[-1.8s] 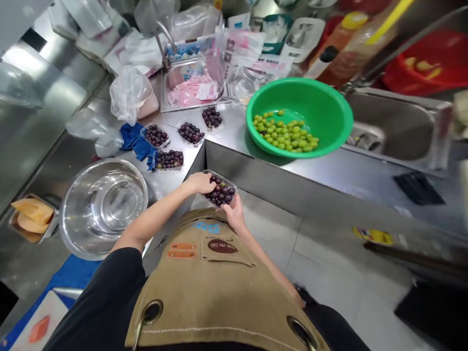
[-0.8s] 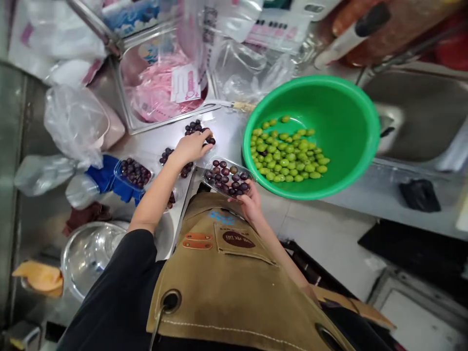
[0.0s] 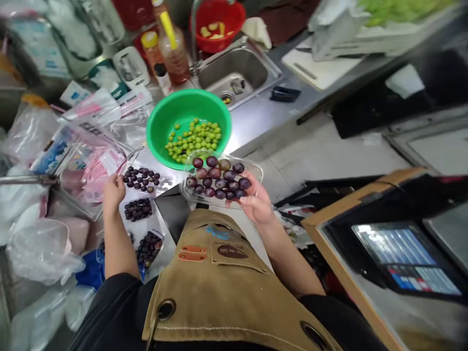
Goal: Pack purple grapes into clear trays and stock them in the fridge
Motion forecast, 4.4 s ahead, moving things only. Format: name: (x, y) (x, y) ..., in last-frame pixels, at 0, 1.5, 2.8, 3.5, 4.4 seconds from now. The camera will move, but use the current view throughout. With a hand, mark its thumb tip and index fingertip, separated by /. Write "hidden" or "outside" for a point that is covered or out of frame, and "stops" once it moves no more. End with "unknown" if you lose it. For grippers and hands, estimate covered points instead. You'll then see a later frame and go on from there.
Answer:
clear tray of loose purple grapes: (219, 179) outside outside outside (450, 269)
clear tray of purple grapes: (141, 178) outside stops
left hand: (123, 178)/(127, 180) outside outside outside/(445, 237) outside/(432, 240)
right hand: (237, 200)/(233, 175) outside outside outside (438, 278)/(429, 269)

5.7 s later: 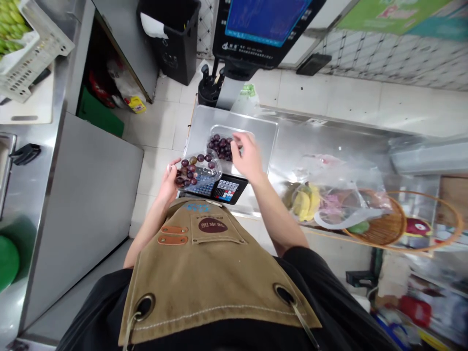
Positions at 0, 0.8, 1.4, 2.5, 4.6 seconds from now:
clear tray of loose purple grapes: (197, 172) (194, 172) (197, 172) (153, 126) (118, 136)
left hand: (174, 162)/(179, 158) (178, 165)/(184, 161) (180, 162)/(185, 160) (126, 151)/(133, 156) (118, 158)/(127, 164)
right hand: (228, 141)/(224, 131) (191, 181)/(193, 182) (214, 158)/(208, 152) (161, 143)/(169, 136) (115, 140)/(119, 141)

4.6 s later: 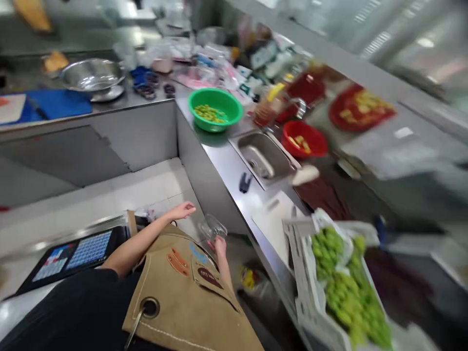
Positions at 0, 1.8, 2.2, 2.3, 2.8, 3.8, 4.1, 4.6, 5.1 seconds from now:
clear tray of loose purple grapes: (212, 229) hidden (139, 98) stops
clear tray of purple grapes: hidden hidden (58, 208) (87, 164) (186, 91) (191, 84) stops
clear plastic lid: hidden hidden hidden hidden hidden hidden hidden (143, 59) (157, 98)
right hand: (213, 224)/(213, 225) (123, 134)/(126, 134) (143, 123)/(147, 124) (141, 120)/(145, 122) (189, 86)/(191, 90) (155, 71)/(156, 71) (141, 88)/(139, 76) (143, 72)/(148, 64) (156, 111)/(162, 103)

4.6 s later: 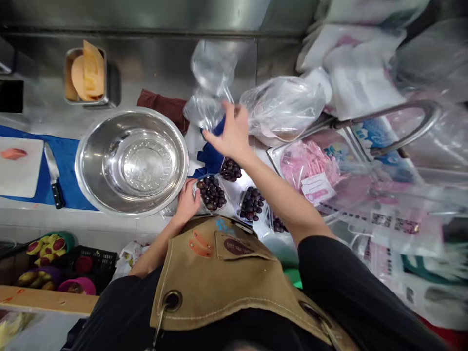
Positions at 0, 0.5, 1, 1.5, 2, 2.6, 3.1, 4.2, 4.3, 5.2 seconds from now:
clear plastic lid: (214, 112) (208, 188) (209, 194) (209, 194) (214, 200) (211, 194) stops
clear plastic lid: hidden hidden hidden hidden hidden hidden hidden (222, 123) (231, 123) (242, 167)
left hand: (198, 189)/(200, 181) (194, 178)/(196, 181) (199, 183)/(196, 186) (208, 172)/(207, 176) (207, 172)/(206, 178) (216, 115)/(214, 106) unknown
right hand: (202, 136)/(220, 109) (199, 202)/(214, 184) (200, 205)/(214, 188) (203, 208)/(213, 188) (220, 208)/(228, 198) (212, 210)/(224, 195) (231, 206)/(233, 201) (235, 196)/(235, 195) (238, 193)/(237, 192) (228, 171)/(233, 170)

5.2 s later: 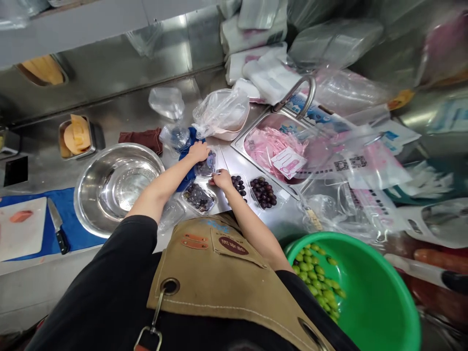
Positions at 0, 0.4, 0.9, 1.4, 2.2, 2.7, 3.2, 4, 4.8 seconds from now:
clear tray of purple grapes: (263, 192) (263, 192) (263, 192) (263, 192) (263, 192) (263, 192) (263, 192) (263, 192) (257, 185)
clear tray of purple grapes: (237, 186) (237, 186) (237, 186) (237, 186) (234, 189) (222, 172) (220, 174) (209, 185) (198, 195)
clear tray of purple grapes: (207, 163) (213, 165) (211, 198) (205, 202) (207, 193) (207, 193) (207, 193) (207, 193) hidden
clear plastic lid: (207, 161) (215, 165) (215, 202) (207, 201) (209, 192) (209, 192) (209, 192) (209, 192) hidden
clear plastic lid: hidden hidden hidden hidden (189, 137) (219, 169) (220, 173) (208, 184) (198, 194)
left hand: (209, 148)/(205, 147) (209, 139)/(205, 147) (202, 167)/(204, 176) (187, 183)/(194, 187) (196, 155)/(195, 152) (228, 187)/(231, 184) (215, 153)/(210, 159) (192, 162)/(199, 168) (187, 140)/(185, 135)
right hand: (209, 174)/(213, 172) (220, 173)/(229, 176) (225, 199)/(232, 197) (210, 215)/(222, 213) (235, 201)/(242, 199) (231, 178)/(234, 179) (229, 182)/(230, 179) (223, 190)/(229, 190) (242, 189)/(268, 179)

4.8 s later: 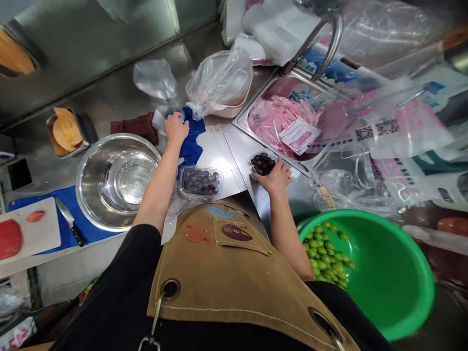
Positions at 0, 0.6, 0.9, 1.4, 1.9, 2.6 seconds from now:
clear tray of purple grapes: (264, 165) (232, 151) (229, 151) (236, 153) (232, 155) (225, 146)
clear plastic lid: hidden hidden (172, 123) (233, 146) (232, 153) (225, 144)
left hand: (184, 125)/(181, 119) (168, 121)/(165, 115) (164, 117)/(162, 108) (239, 154)/(243, 145) (226, 136)/(224, 137) (206, 119)/(201, 131)
right hand: (248, 171)/(277, 158) (235, 155)/(239, 146) (235, 156)/(236, 152) (250, 145)/(247, 151) (250, 154)/(249, 151) (240, 154)/(249, 151)

